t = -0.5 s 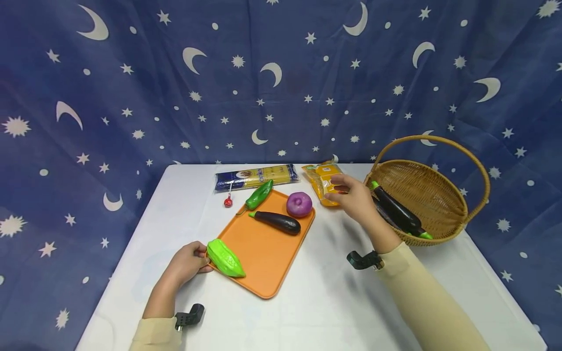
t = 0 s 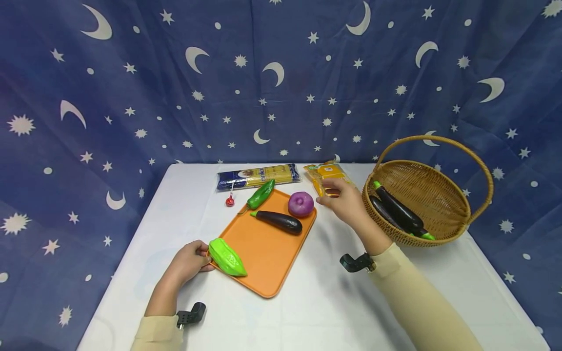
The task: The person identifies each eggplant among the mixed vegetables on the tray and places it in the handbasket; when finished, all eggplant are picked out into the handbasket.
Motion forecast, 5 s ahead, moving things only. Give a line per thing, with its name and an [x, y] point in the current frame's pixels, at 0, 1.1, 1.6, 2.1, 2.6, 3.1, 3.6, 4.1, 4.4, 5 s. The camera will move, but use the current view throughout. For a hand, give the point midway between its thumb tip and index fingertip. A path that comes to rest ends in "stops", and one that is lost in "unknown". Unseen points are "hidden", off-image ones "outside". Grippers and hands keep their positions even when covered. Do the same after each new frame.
dark purple eggplant with green stem: [279, 220] [279, 220] [279, 220] [279, 220] [277, 219] [276, 220] [275, 220] [275, 216] [276, 211] [280, 202]
right hand: [319, 190] [297, 202] [289, 212] [281, 217] [279, 223] [279, 224] [278, 224] [279, 219] [281, 216] [286, 208]

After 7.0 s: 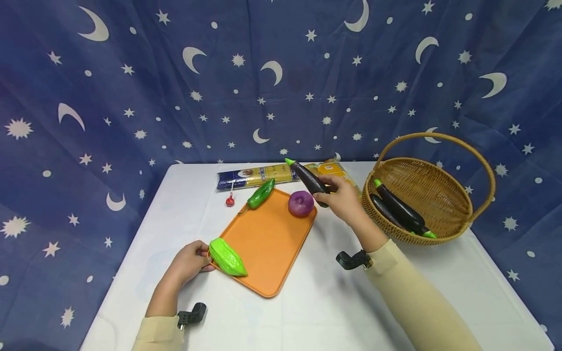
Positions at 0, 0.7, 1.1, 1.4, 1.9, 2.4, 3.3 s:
dark purple eggplant with green stem: [310, 180] [332, 174] [344, 171] [351, 171] [366, 173] [378, 177] hidden
right hand: [315, 186] [336, 179] [348, 177] [356, 177] [370, 178] [382, 183] unknown

